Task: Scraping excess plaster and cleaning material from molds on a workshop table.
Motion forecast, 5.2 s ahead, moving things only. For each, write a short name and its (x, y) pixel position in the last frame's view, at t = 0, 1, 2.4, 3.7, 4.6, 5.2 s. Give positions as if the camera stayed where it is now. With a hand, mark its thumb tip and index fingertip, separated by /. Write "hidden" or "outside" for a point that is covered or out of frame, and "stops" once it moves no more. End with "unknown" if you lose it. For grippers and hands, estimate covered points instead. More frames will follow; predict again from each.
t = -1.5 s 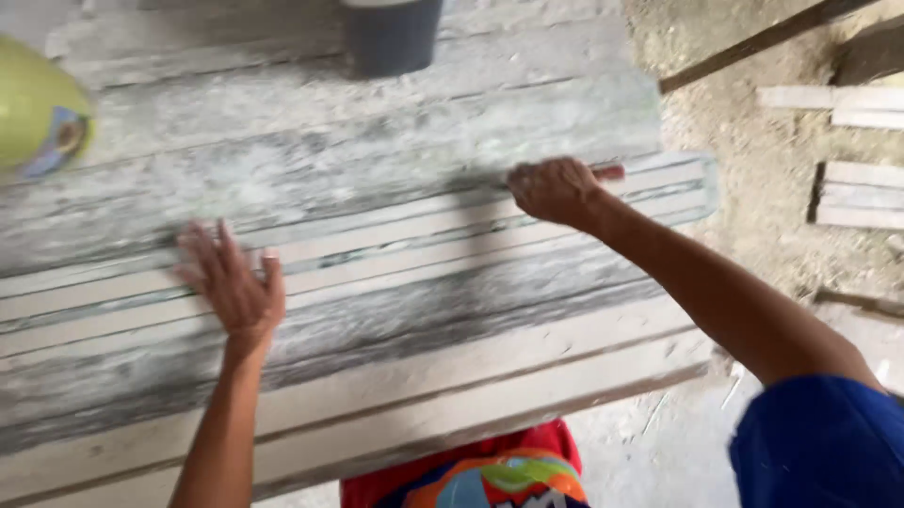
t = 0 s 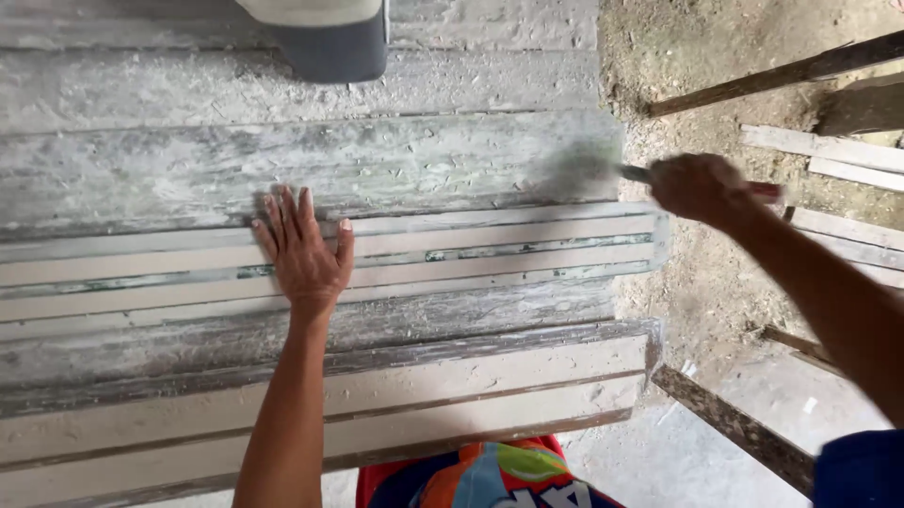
red-handled metal scraper: (671, 179) (685, 266) (411, 252) (576, 225) (421, 253) (633, 332)
long green plaster mold: (339, 264) (376, 274) (538, 322) (562, 314) (470, 282) (445, 292)
left hand: (345, 220)/(303, 186) (354, 234)/(330, 226) (394, 274)/(414, 249) (555, 230)/(578, 223) (436, 282)/(411, 269) (591, 370)/(587, 334)
right hand: (660, 192)/(673, 191) (665, 238)/(664, 264) (627, 284)/(660, 279) (625, 280)/(660, 275) (664, 245)/(663, 244) (645, 320)/(628, 311)

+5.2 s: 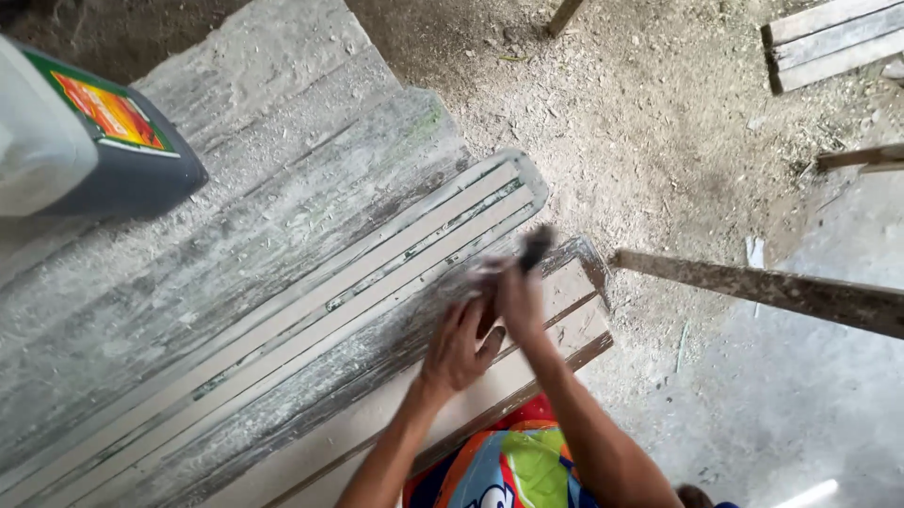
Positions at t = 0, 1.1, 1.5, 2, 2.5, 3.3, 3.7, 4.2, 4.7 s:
red-handled metal scraper: (520, 268) (542, 230) (535, 188) (535, 189) (548, 207) (524, 170) (536, 251) (543, 218) (543, 215)
long green plaster mold: (304, 327) (330, 296) (331, 289) (345, 283) (365, 277) (390, 262) (412, 255) (413, 249) (426, 243)
left hand: (486, 325)/(473, 294) (486, 206)/(475, 165) (486, 200)/(476, 161) (486, 204)/(476, 163) (491, 206)/(480, 167) (496, 211)/(482, 168) (499, 211)/(483, 168) stops
right hand: (514, 253)/(514, 249) (526, 217)/(528, 196) (525, 201)/(521, 184) (519, 189)/(517, 169) (532, 202)/(528, 186) (514, 172)/(514, 168) (525, 248)/(534, 233) (539, 221)/(545, 199) (533, 221)/(534, 206)

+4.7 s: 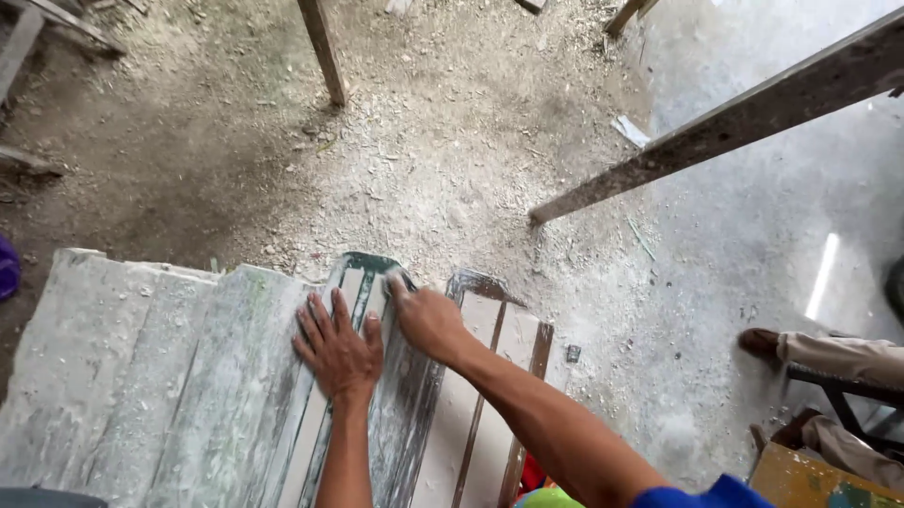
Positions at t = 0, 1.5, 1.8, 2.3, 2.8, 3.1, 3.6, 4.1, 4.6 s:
red-handled metal scraper: (407, 288) (375, 260) (440, 276) (390, 267) (401, 297) (410, 226) (462, 272) (413, 247) (370, 243)
long green plaster mold: (336, 388) (342, 343) (358, 332) (352, 326) (348, 337) (332, 399) (323, 417) (319, 420) (323, 412)
left hand: (372, 319)/(332, 296) (376, 317)/(335, 292) (409, 326)/(409, 286) (367, 332)/(329, 314) (373, 331)/(332, 309) (366, 334)/(325, 313) (368, 335)/(325, 314) (370, 330)/(328, 311) (372, 331)/(334, 312)
right hand: (401, 302)/(395, 286) (378, 271)/(366, 250) (433, 266)/(428, 251) (385, 242)/(388, 242) (387, 282)/(383, 293) (410, 241)/(410, 216) (439, 280)/(436, 273) (408, 258)/(395, 254) (364, 252)/(341, 250)

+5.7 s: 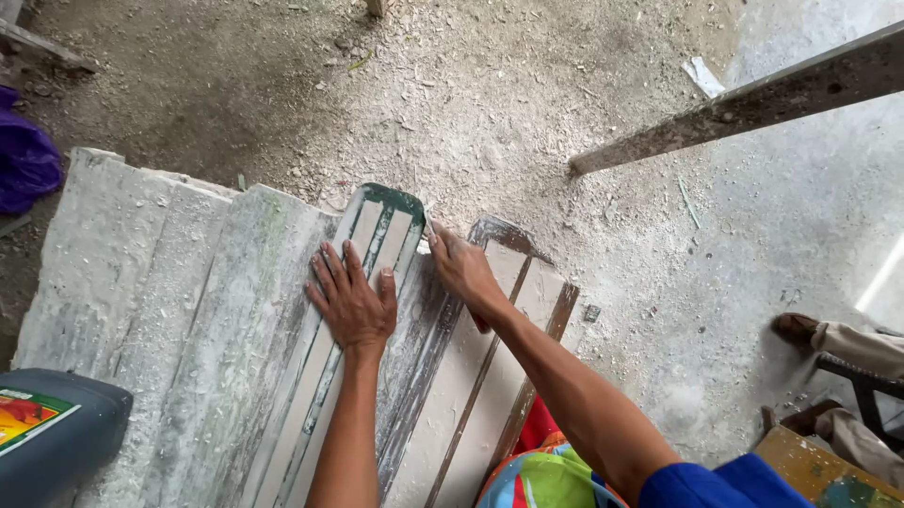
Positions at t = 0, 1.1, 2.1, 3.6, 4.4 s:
red-handled metal scraper: (452, 265) (501, 227) (637, 285) (478, 133) (343, 181)
long green plaster mold: (336, 346) (356, 306) (321, 360) stops
left hand: (386, 269)/(343, 241) (390, 271)/(346, 243) (398, 396)/(390, 387) (498, 395)/(509, 393) (337, 316)/(344, 363)
right hand: (431, 230)/(434, 214) (491, 229)/(484, 206) (619, 257)/(623, 252) (470, 150)/(450, 139) (362, 174)/(336, 191)

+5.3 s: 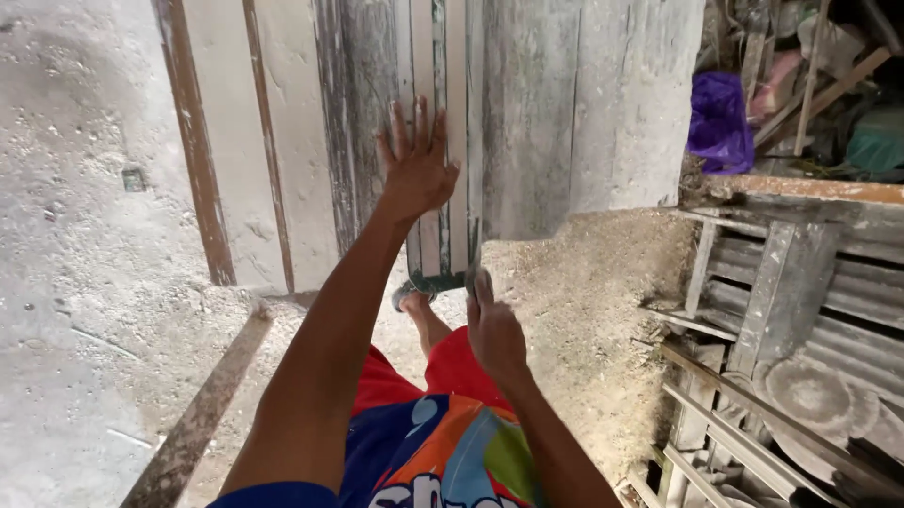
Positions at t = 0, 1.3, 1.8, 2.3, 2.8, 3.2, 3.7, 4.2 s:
red-handled metal scraper: (479, 279) (481, 232) (481, 180) (488, 168) (491, 157) (479, 201) (474, 172) (487, 58)
long green plaster mold: (439, 134) (442, 110) (438, 87) (439, 91) (436, 87) (434, 84) (430, 86) (430, 52)
left hand: (456, 154)/(439, 100) (446, 125)/(417, 75) (444, 122)/(417, 73) (441, 123)/(418, 79) (437, 122)/(416, 79) (432, 119)/(417, 80) stops
right hand: (470, 286)/(482, 261) (474, 230)/(483, 203) (472, 180)/(480, 162) (475, 144)/(485, 134) (473, 143)/(484, 122) (464, 202)/(475, 170) (463, 174)/(473, 148) (465, 50)/(476, 59)

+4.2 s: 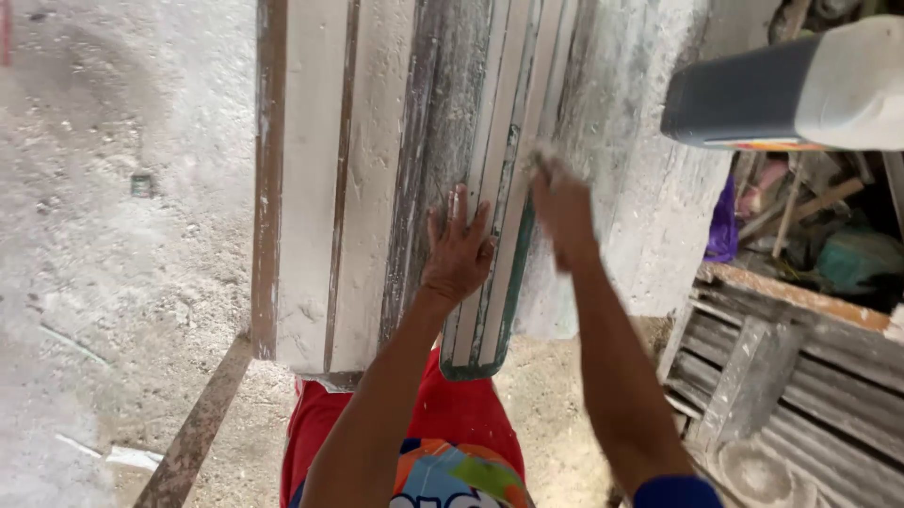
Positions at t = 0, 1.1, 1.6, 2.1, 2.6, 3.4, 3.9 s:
red-handled metal scraper: (551, 190) (551, 171) (575, 105) (562, 118) (568, 67) outside outside
long green plaster mold: (506, 183) (513, 156) (514, 136) (513, 132) (511, 121) (524, 111) (515, 105)
left hand: (490, 240)/(484, 200) (508, 187)/(465, 113) (510, 188)/(468, 104) (512, 192)/(470, 111) (507, 186)/(465, 107) stops
right hand: (534, 183)/(538, 185) (541, 163)/(546, 161) (564, 88)/(556, 90) (557, 100)/(559, 120) (563, 30)/(566, 41) outside outside

